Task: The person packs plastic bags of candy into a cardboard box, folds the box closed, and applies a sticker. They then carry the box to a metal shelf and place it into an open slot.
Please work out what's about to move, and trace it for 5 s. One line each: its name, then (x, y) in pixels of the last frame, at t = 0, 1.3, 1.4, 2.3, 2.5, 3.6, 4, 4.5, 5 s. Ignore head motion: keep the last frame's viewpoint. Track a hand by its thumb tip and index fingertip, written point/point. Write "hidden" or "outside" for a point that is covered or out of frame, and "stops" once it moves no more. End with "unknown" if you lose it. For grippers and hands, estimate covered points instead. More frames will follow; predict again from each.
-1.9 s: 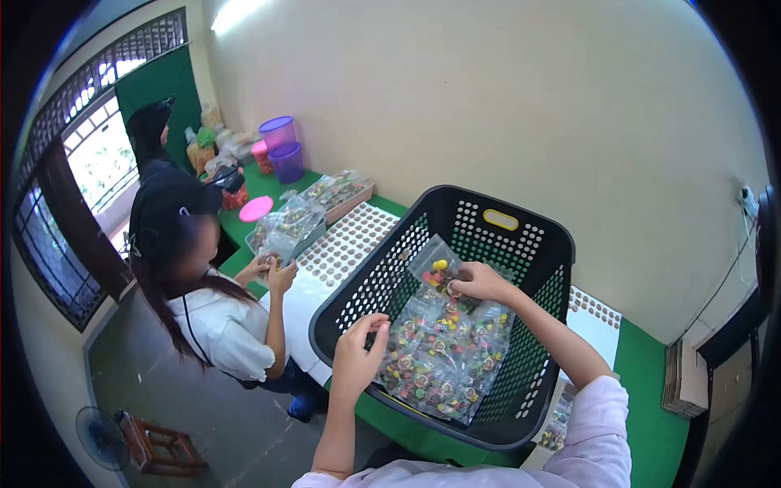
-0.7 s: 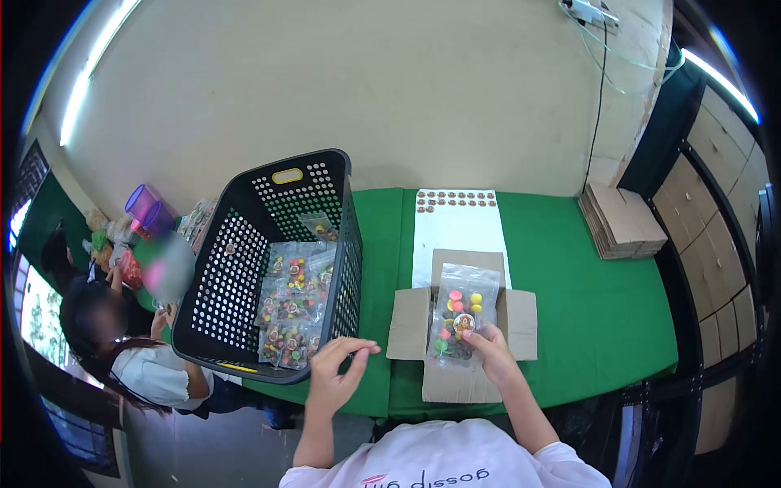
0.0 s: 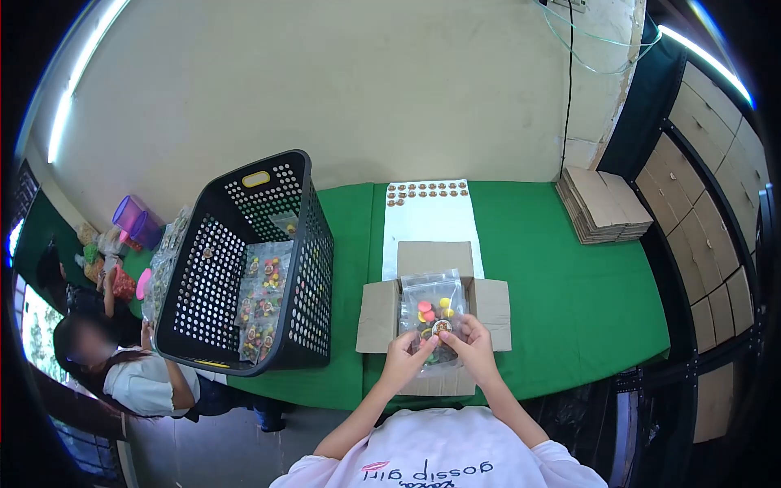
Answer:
clear zip bag of colorful candy: (432, 317) (453, 304) (453, 303) (460, 294) (463, 296) (454, 303) (447, 302) (460, 301) (455, 301)
left hand: (436, 339)/(424, 351) (450, 315)/(449, 313) (449, 317)/(447, 314) (458, 307)/(456, 313) (459, 307)/(449, 323) (453, 304)/(456, 307) (444, 305)/(443, 312) (464, 317)/(462, 308) (458, 310)/(457, 307)
right hand: (443, 333)/(448, 315) (471, 306)/(468, 304) (467, 306)/(465, 305) (468, 299)/(468, 300) (473, 300)/(468, 301) (461, 313)/(459, 301) (452, 313)/(453, 304) (474, 297)/(474, 296) (467, 302)/(466, 299)

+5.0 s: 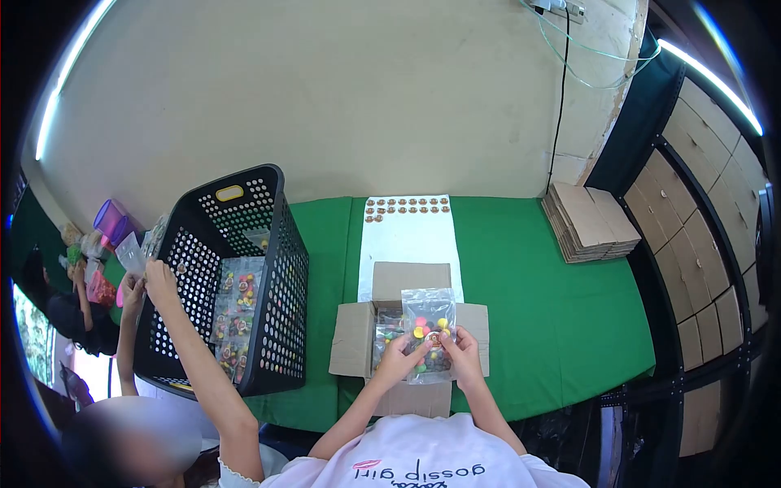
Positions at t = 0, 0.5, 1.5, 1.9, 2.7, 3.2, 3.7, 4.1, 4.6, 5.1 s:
clear zip bag of colorful candy: (428, 333) (428, 331) (431, 335) (432, 337) (435, 327) (424, 337) (422, 352) (380, 354) (361, 348) (425, 345)
left hand: (430, 344)/(430, 339) (425, 336)/(423, 342) (431, 352)/(431, 343) (432, 344)/(431, 341) (433, 350)/(430, 347) (411, 328)/(415, 325) (421, 343)/(418, 341) (390, 328)/(383, 334) (350, 309)/(351, 319) (425, 352)/(420, 331)
right hand: (440, 335)/(440, 330) (430, 342)/(435, 329) (441, 339)/(438, 340) (438, 338)/(438, 339) (444, 335)/(440, 328) (424, 356)/(428, 338) (433, 349)/(437, 340) (393, 348)/(401, 347) (378, 363)/(390, 366) (427, 340)/(427, 342)

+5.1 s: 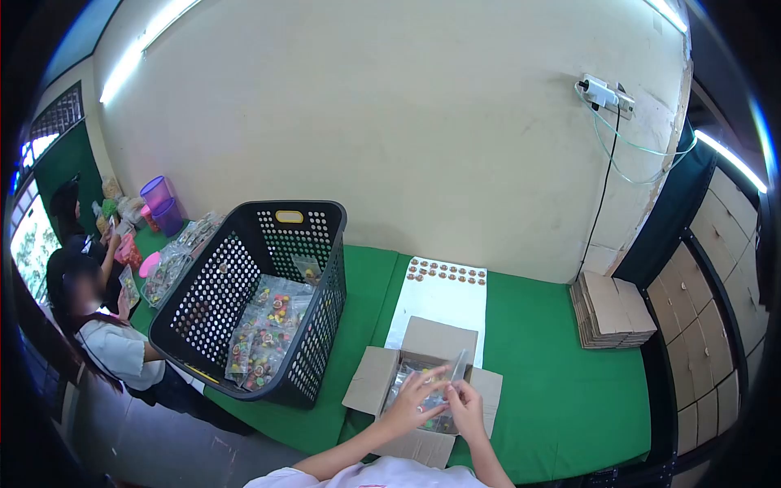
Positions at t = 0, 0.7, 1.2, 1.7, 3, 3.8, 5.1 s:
clear zip bag of colorful candy: (447, 393) (411, 393) (397, 379) (446, 381) (418, 395) (418, 387) (357, 390)
left hand: (446, 398)/(446, 379) (421, 368)/(421, 364) (404, 342)/(403, 342) (438, 396)/(438, 371) (411, 408)/(410, 394) (410, 404)/(408, 391) (193, 330)/(195, 322)
right hand: (448, 390)/(447, 391) (422, 383)/(431, 382) (412, 391)/(419, 393) (469, 376)/(462, 371) (416, 411)/(415, 401) (416, 407)/(416, 394) (356, 322)/(356, 320)

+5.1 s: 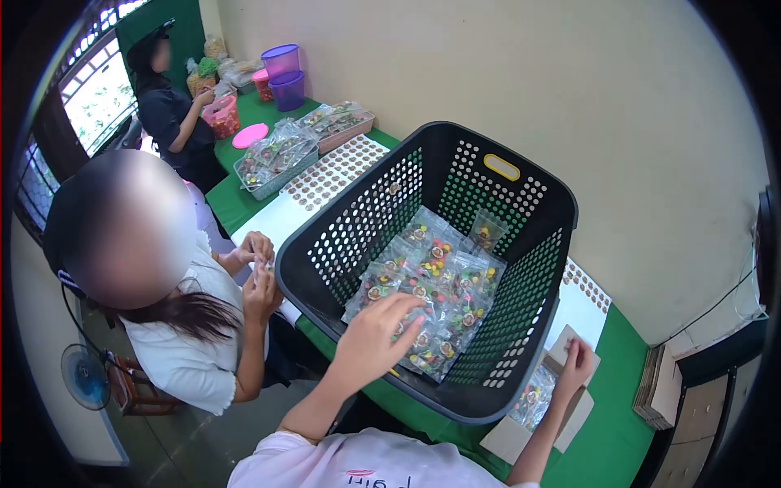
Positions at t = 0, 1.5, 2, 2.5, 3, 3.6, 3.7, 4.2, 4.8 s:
clear zip bag of colorful candy: hidden (555, 288) (592, 406) (584, 429) (573, 433) (563, 416) (564, 413) (570, 409) (571, 408)
left hand: (421, 322)/(421, 306) (420, 328)/(416, 315) (453, 352)/(453, 346) (577, 436)/(573, 426) (568, 438)/(563, 435) (557, 428)/(556, 424) (559, 426)/(557, 422) (565, 415)/(560, 413) (567, 412)/(561, 412)
right hand: (575, 344)/(573, 341) (573, 279)/(562, 280) (596, 408)/(597, 393) (588, 431)/(588, 423) (593, 418)/(586, 420) (570, 422)/(565, 417) (564, 421)/(560, 419) (574, 416)/(570, 417) (578, 413)/(574, 412)

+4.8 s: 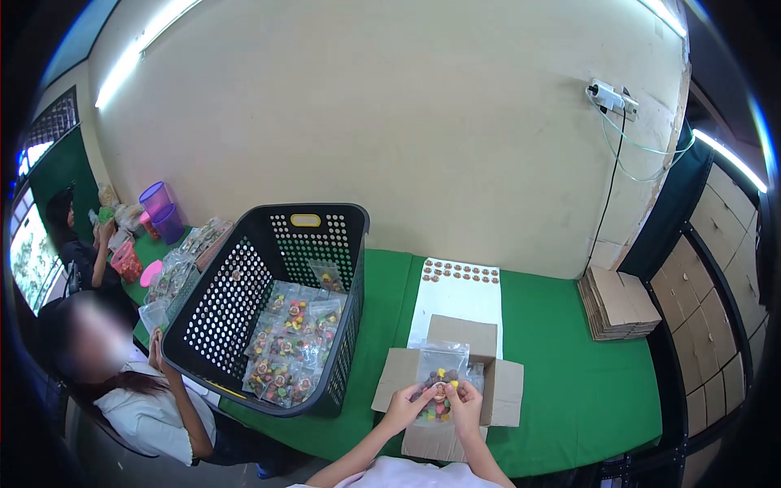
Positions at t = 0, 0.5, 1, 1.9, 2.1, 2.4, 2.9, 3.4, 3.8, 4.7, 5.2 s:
right hand: (448, 385)/(447, 386) (446, 388)/(449, 384) (452, 382)/(452, 378) (450, 380)/(449, 381) (449, 381)/(449, 379) (452, 376)/(448, 378) (437, 384)/(436, 377) (445, 384)/(443, 377) (451, 379)/(449, 379) (453, 381)/(451, 379) (451, 385)/(455, 372)

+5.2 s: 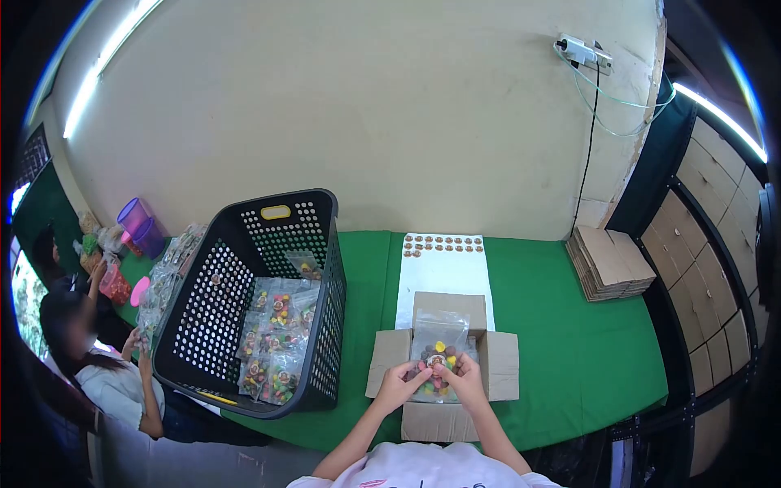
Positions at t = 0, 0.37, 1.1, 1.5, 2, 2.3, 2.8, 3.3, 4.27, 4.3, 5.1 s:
clear zip bag of colorful candy: (437, 356) (434, 354) (431, 356) (424, 362) (419, 364) (422, 372) (405, 362) (399, 358) (410, 373) (408, 374) (396, 369)
left hand: (429, 372)/(427, 372) (424, 366)/(425, 365) (421, 366)/(421, 368) (420, 363)/(420, 363) (410, 346)/(412, 345) (421, 359)/(422, 357) (402, 343)/(397, 343) (391, 336)/(392, 333) (413, 360)/(410, 358) (412, 360)/(409, 358) (393, 339)/(395, 341)
right hand: (439, 366)/(442, 352) (432, 365)/(436, 352) (430, 363)/(430, 358) (428, 364)/(427, 363) (425, 362)/(427, 354) (429, 359)/(428, 360) (418, 364)/(420, 370) (416, 371)/(421, 378) (423, 361)/(430, 358) (420, 363)/(426, 361) (425, 367)/(424, 366)

